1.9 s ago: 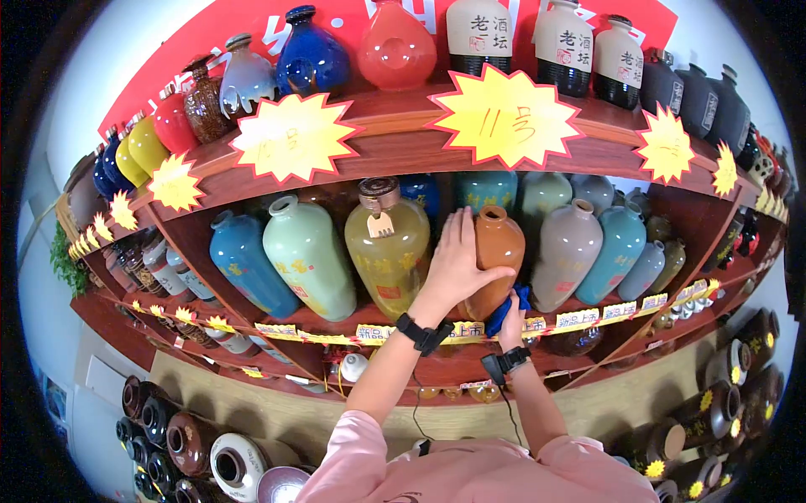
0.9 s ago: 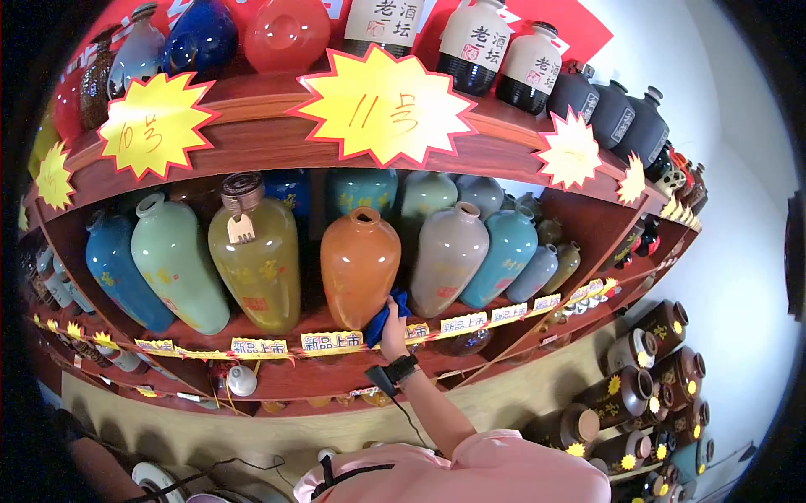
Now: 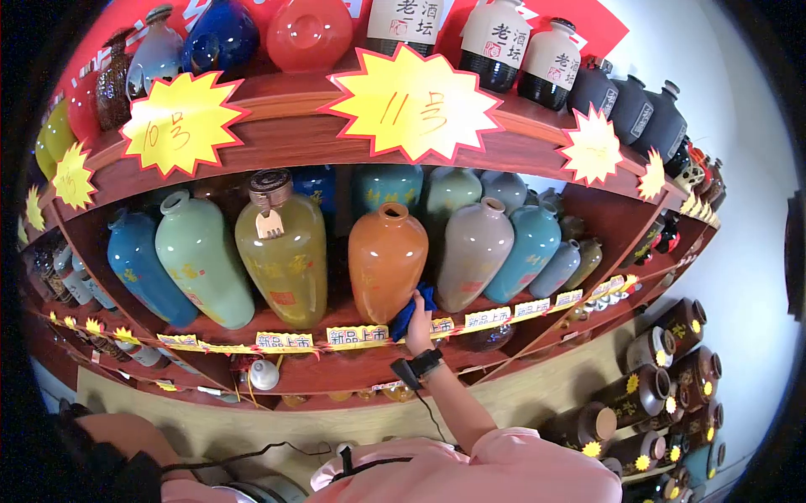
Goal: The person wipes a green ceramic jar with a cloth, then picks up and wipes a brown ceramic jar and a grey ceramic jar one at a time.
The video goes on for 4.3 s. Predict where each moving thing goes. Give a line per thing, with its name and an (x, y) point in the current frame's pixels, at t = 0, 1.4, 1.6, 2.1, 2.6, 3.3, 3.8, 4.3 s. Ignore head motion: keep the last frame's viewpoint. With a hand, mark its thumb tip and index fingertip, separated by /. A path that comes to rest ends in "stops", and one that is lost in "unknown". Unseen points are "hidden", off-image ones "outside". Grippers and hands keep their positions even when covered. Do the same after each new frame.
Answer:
blue cloth: hidden (412, 308) (410, 313) (425, 283) (432, 254) (411, 307) stops

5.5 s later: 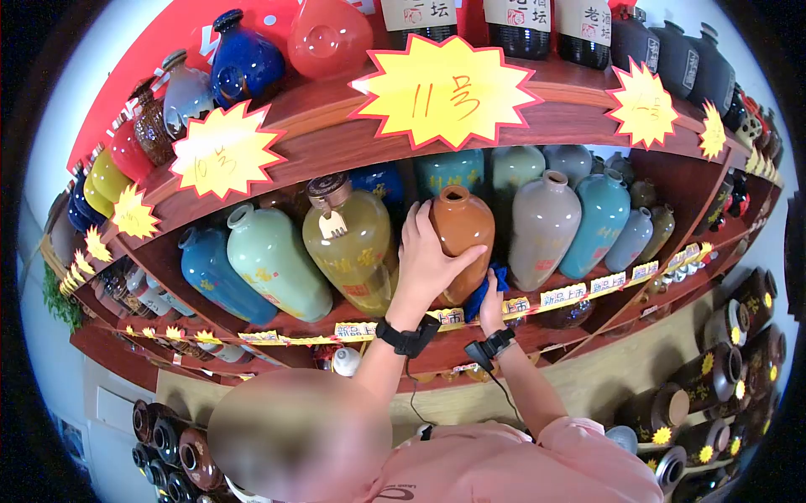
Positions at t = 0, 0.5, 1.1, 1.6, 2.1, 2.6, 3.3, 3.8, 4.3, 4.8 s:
blue cloth: (485, 290) (488, 290) (489, 289) (481, 222) (486, 292) (486, 291) (488, 287) (491, 224) (486, 293) (484, 293)
left hand: (481, 252)/(427, 200) (471, 258)/(435, 195) (478, 255)/(437, 198) (460, 235)/(436, 198) (466, 237)/(437, 198) (475, 255)/(436, 197) (471, 235)/(441, 198) (468, 234)/(441, 197) (469, 234)/(441, 197) (492, 240)/(446, 202)
right hand: (491, 270)/(480, 267) (494, 270)/(485, 265) (495, 262)/(485, 259) (471, 223)/(483, 202) (495, 269)/(482, 266) (493, 271)/(481, 269) (497, 260)/(486, 257) (484, 226)/(488, 211) (492, 271)/(481, 271) (489, 273)/(480, 272)

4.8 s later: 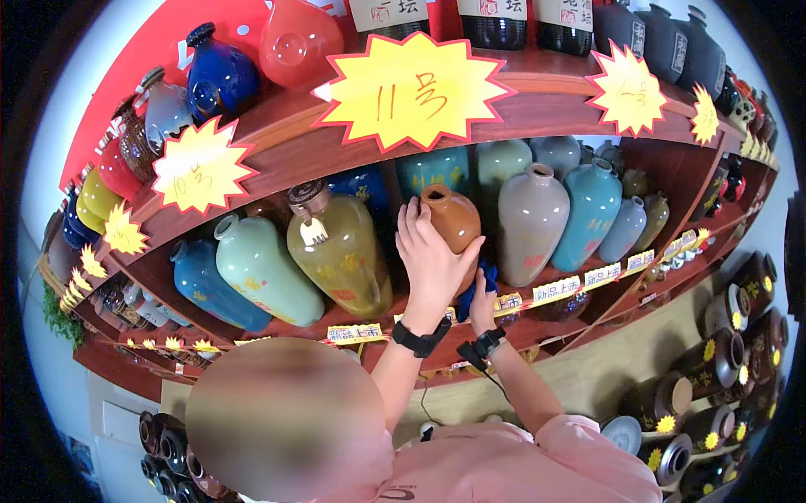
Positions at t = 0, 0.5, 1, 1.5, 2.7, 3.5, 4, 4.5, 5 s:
brown ceramic jar: (452, 235) (447, 241) (447, 242) (444, 239) (451, 238) (449, 239) (445, 241) (435, 240) (444, 238)
blue cloth: (475, 290) (476, 288) (483, 240) (474, 234) (475, 288) (476, 288) (475, 279) (456, 220) (473, 287)
left hand: (477, 239)/(426, 202) (457, 252)/(419, 194) (434, 220)/(422, 194) (434, 221)/(423, 194) (471, 245)/(422, 196) (465, 242)/(421, 191) (455, 240)/(422, 189) (429, 217)/(417, 191) (461, 245)/(421, 189)
right hand: (479, 270)/(470, 269) (480, 268)/(470, 267) (475, 232)/(477, 219) (457, 241)/(480, 215) (481, 269)/(470, 267) (479, 269)/(469, 269) (480, 256)/(473, 252) (443, 228)/(465, 201) (478, 266)/(470, 262)

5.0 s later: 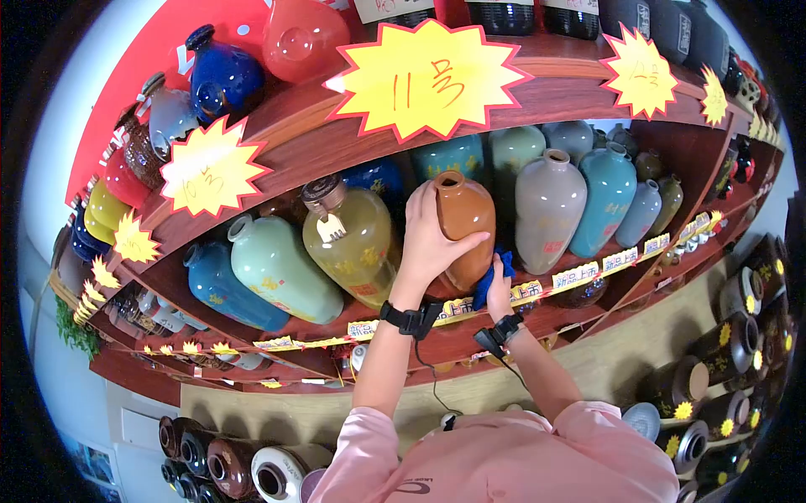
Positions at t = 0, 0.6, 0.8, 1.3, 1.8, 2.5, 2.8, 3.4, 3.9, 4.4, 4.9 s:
blue cloth: (492, 277) (492, 278) (494, 277) (494, 278) (489, 209) (493, 277) (496, 276) (495, 276) (494, 276) (493, 276) (491, 257)
left hand: (481, 235)/(437, 179) (473, 240)/(439, 180) (482, 239)/(439, 180) (480, 236)/(445, 177) (460, 211)/(441, 178) (459, 208)/(443, 179) (478, 220)/(437, 182) (485, 237)/(436, 185) (478, 234)/(445, 178) (479, 231)/(454, 175) (466, 209)/(448, 177)
right hand: (497, 255)/(488, 251) (497, 256)/(488, 253) (498, 255)/(489, 252) (498, 257)/(487, 256) (480, 216)/(487, 192) (490, 263)/(484, 266) (472, 303)/(470, 275) (471, 300)/(474, 269) (469, 302)/(478, 263) (466, 297)/(480, 261) (459, 273)/(492, 225)

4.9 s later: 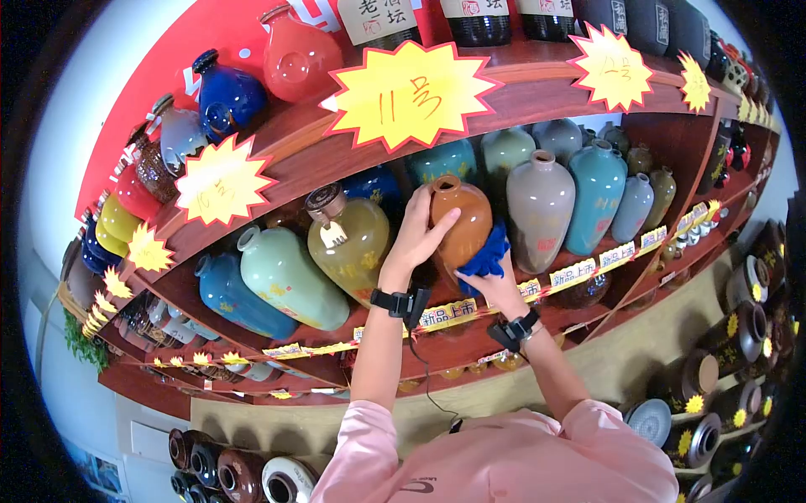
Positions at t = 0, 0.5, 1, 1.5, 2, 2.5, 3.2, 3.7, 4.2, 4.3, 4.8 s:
blue cloth: (486, 258) (475, 223) (488, 278) (485, 280) (488, 279) (479, 223) (488, 252) (493, 278) stops
left hand: (458, 212)/(440, 183) (455, 210)/(441, 183) (470, 222)/(438, 183) (479, 231)/(433, 185) (476, 235)/(441, 180) (461, 220)/(436, 182) (473, 230)/(438, 181) (477, 241)/(421, 194) (482, 282)/(438, 259) stops
right hand: (456, 274)/(485, 227) (444, 249)/(484, 189) (461, 295)/(482, 255) (462, 296)/(484, 254) (461, 294)/(487, 256) (450, 254)/(484, 191) (450, 262)/(482, 213) (474, 293)/(484, 258) (480, 299)/(488, 262) stops

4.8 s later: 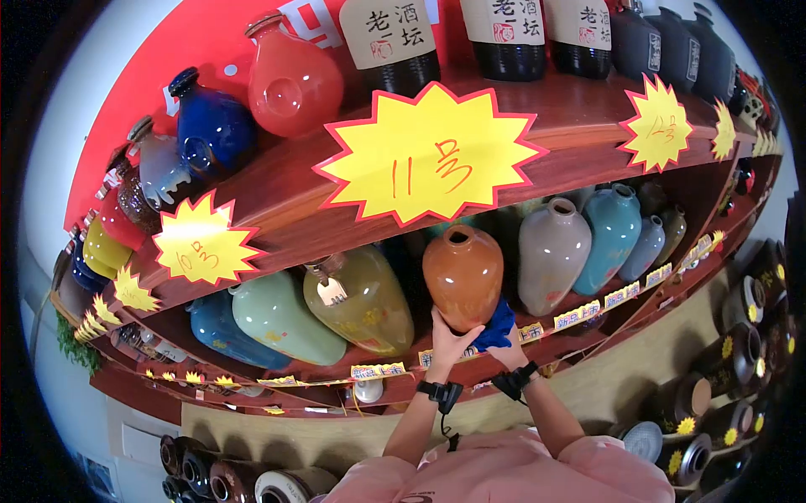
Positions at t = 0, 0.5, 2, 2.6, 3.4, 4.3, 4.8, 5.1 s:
blue cloth: (496, 326) (504, 326) (655, 408) (649, 354) (619, 283) (558, 227) (559, 229) (563, 236)
left hand: (483, 327)/(445, 300) (480, 326)/(442, 300) (478, 324)/(439, 297) (476, 325)/(437, 298) (451, 326)/(424, 308) (455, 326)/(429, 306) (477, 341)/(450, 324) (535, 288)/(527, 265)
right hand: (477, 343)/(494, 303) (482, 347)/(505, 308) (634, 421)/(652, 394) (639, 352)/(655, 336) (590, 285)/(605, 261) (547, 223)/(565, 199) (545, 225)/(570, 199) (546, 234)/(582, 203)

